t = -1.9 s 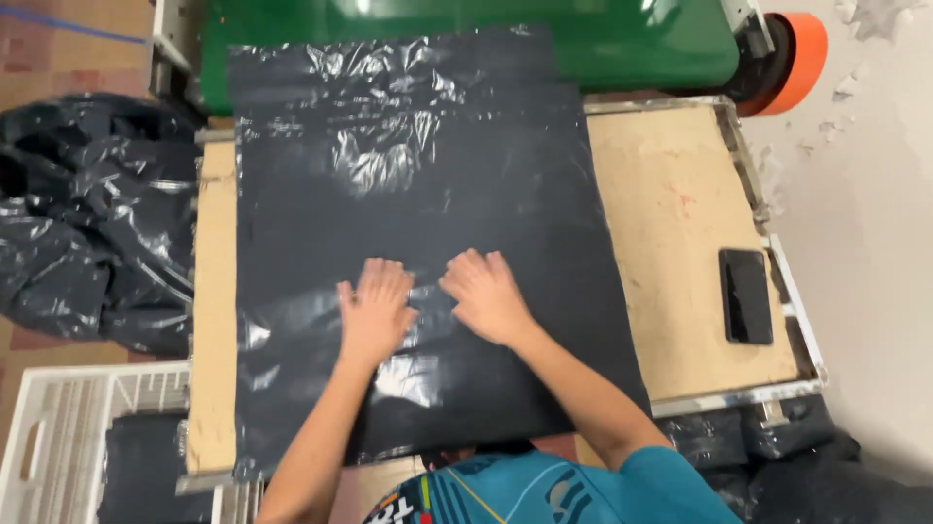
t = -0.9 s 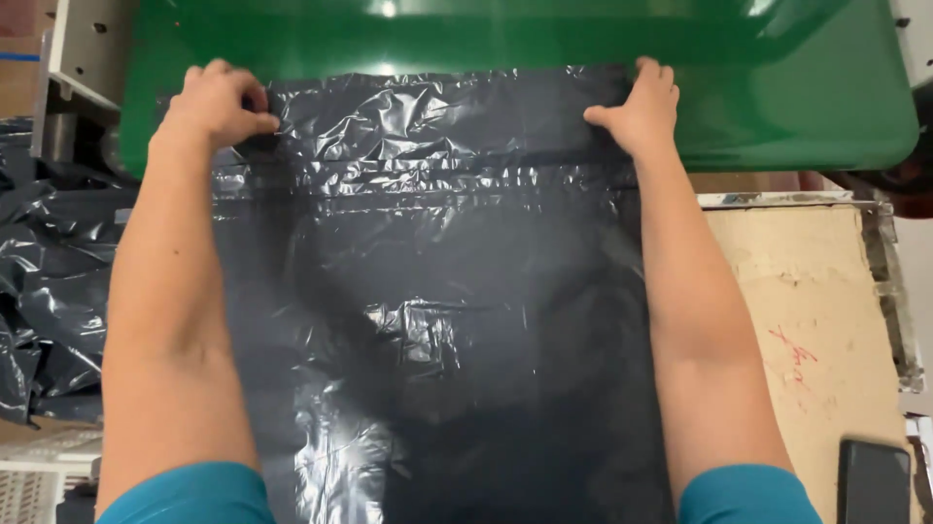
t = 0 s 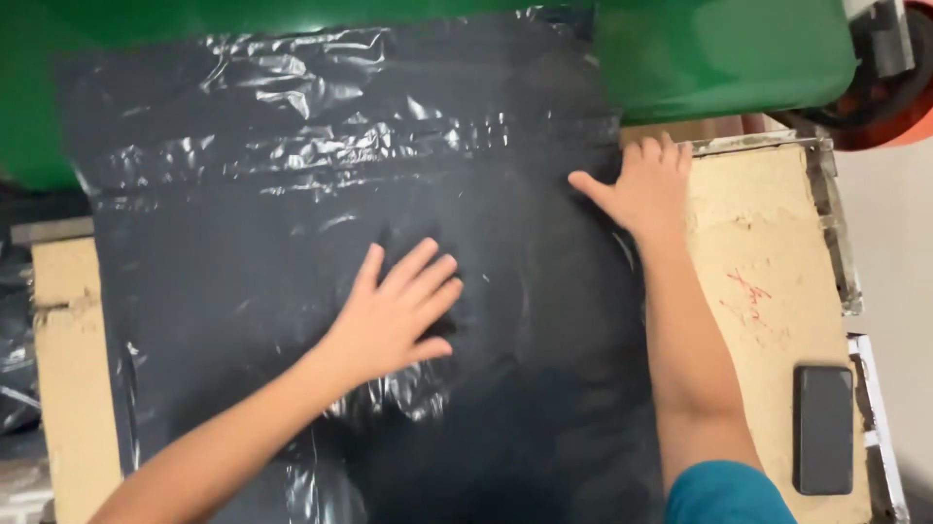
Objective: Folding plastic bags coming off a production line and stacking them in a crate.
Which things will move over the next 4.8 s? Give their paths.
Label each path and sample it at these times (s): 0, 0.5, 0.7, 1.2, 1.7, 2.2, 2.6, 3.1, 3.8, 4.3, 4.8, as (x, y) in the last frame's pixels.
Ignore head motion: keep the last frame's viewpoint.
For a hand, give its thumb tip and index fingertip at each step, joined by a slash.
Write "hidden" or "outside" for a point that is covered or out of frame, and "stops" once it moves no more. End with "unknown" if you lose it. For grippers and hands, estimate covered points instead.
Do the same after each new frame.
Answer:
black plastic bag bundle: (372, 291) (397, 380) (400, 411) (411, 411) (403, 435) (404, 463) (407, 446) (403, 472) outside (416, 516) (423, 488)
left hand: (455, 346)/(457, 282) (380, 334)/(372, 278) (284, 349)/(268, 302) (124, 366)/(121, 319) (163, 398)/(140, 421) (276, 387)/(237, 342) (252, 432)/(246, 425) (307, 392)/(295, 348) outside outside outside/(333, 456)
right hand: (571, 175)/(630, 151) (600, 216)/(625, 200) (628, 316)/(641, 315) (648, 310)/(643, 310) (600, 346)/(603, 339) (602, 427)/(575, 393) (600, 365)/(593, 362) (508, 361)/(505, 321) (760, 465)/(759, 499) outside (523, 439)/(552, 389)

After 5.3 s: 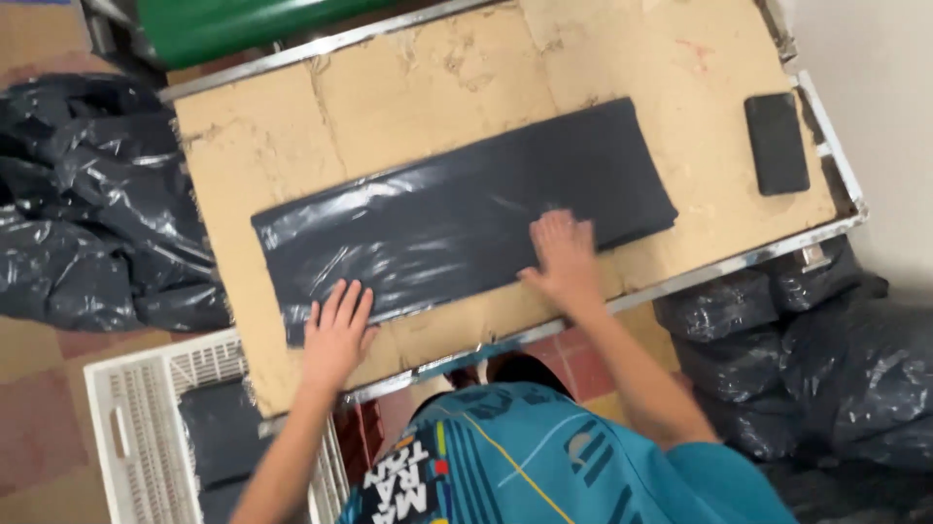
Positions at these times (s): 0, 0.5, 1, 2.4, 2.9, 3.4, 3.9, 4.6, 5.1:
black plastic bag bundle: (466, 215) (492, 270) (558, 215) outside (213, 439) stops
left hand: (374, 331)/(371, 293) (482, 295)/(473, 289) (455, 228)/(450, 237) outside (221, 470)/(228, 480) (212, 498)/(206, 499) (284, 335)/(283, 327) (436, 273)/(420, 255) (412, 218)/(414, 210)
right hand: (523, 272)/(536, 225) (456, 352)/(459, 338) (550, 302)/(546, 293) (164, 461)/(154, 454) (219, 397)/(207, 393) (142, 421)/(129, 421) (518, 212)/(516, 191) (571, 201)/(582, 164) (536, 188)/(554, 160)

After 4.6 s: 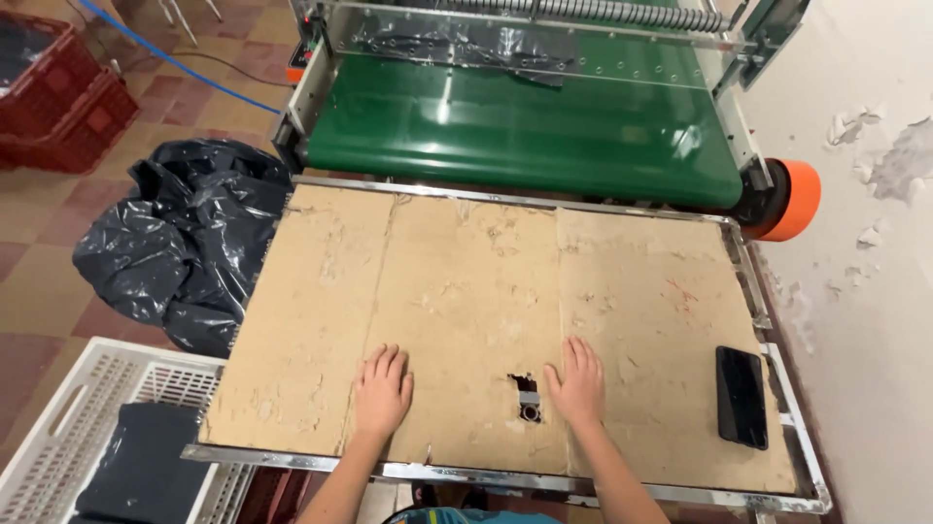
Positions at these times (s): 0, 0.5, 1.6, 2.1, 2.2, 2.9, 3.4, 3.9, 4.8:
black plastic bag bundle: (464, 47) (464, 47) (431, 145) (422, 242) (430, 286) (430, 254) (441, 276) (434, 302) (445, 287)
left hand: (410, 373)/(405, 353) (413, 320)/(418, 316) (401, 172)/(400, 193) (292, 330)/(284, 295) (216, 445)/(202, 397) (308, 227)/(279, 192) (269, 355)/(264, 367) (251, 437)/(239, 437) (412, 230)/(405, 222)
right hand: (547, 364)/(567, 339) (523, 343)/(546, 327) (532, 344)/(546, 328) (595, 306)/(633, 281) (605, 332)/(591, 333) (600, 304)/(609, 298) (622, 392)/(631, 391) (616, 474)/(638, 459) (511, 219)/(516, 206)

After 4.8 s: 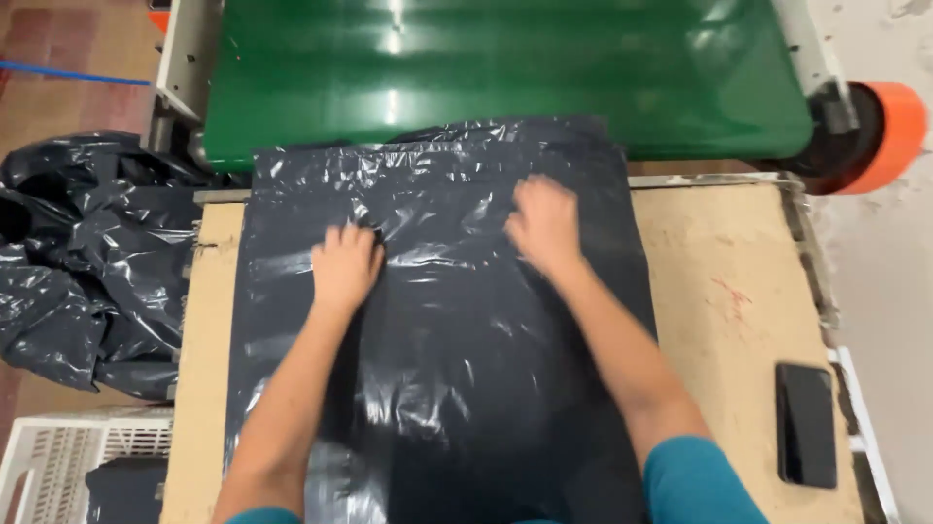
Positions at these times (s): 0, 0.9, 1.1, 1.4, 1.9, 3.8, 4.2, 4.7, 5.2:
black plastic bag bundle: (437, 327) (459, 290) (463, 290) (458, 267) (436, 269) (437, 413) (449, 420) (451, 402) (435, 380)
left hand: (382, 252)/(369, 240) (325, 127)/(330, 105) (383, 148)/(382, 136) (324, 75)/(334, 70) (403, 225)/(394, 190) (233, 374)/(237, 343) (279, 340)/(280, 307) (304, 306)/(295, 298) (223, 370)/(226, 375)
right hand: (512, 218)/(517, 199) (590, 87)/(580, 94) (588, 86)/(578, 90) (575, 94)/(569, 85) (567, 203)/(596, 179) (646, 380)/(648, 362) (596, 384)/(584, 361) (607, 380)/(611, 361) (667, 331)/(655, 328)

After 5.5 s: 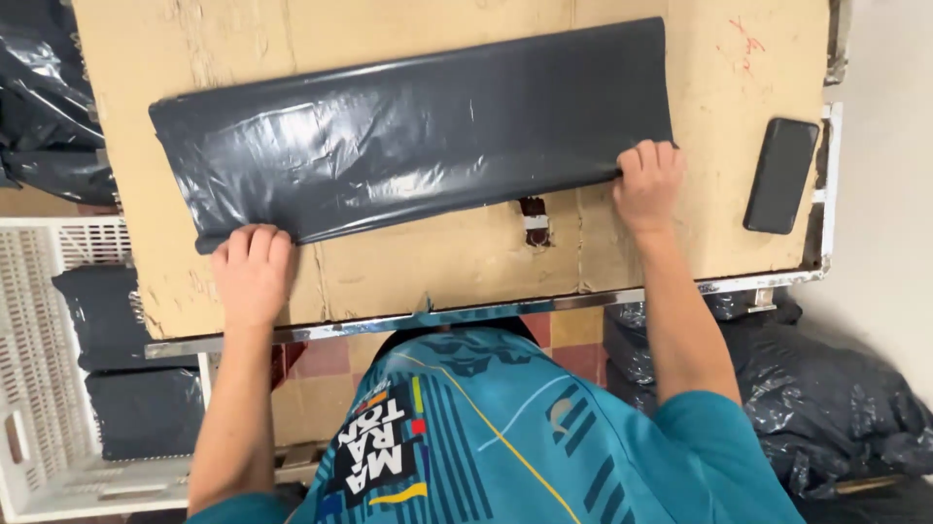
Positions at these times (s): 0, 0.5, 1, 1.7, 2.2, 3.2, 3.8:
black plastic bag bundle: (420, 134) (416, 133) (432, 138) (439, 160) (546, 161) (534, 196) (101, 399)
left hand: (284, 240)/(282, 238) (444, 185)/(432, 139) (432, 140)/(417, 84) (332, 271)/(329, 269) (419, 168)/(436, 191) (522, 148)/(512, 130) (80, 515)/(49, 521)
right hand: (636, 168)/(628, 167) (418, 188)/(425, 139) (434, 120)/(438, 63) (394, 264)/(379, 212) (542, 234)/(519, 228) (575, 210)/(593, 195) (221, 329)/(196, 288)

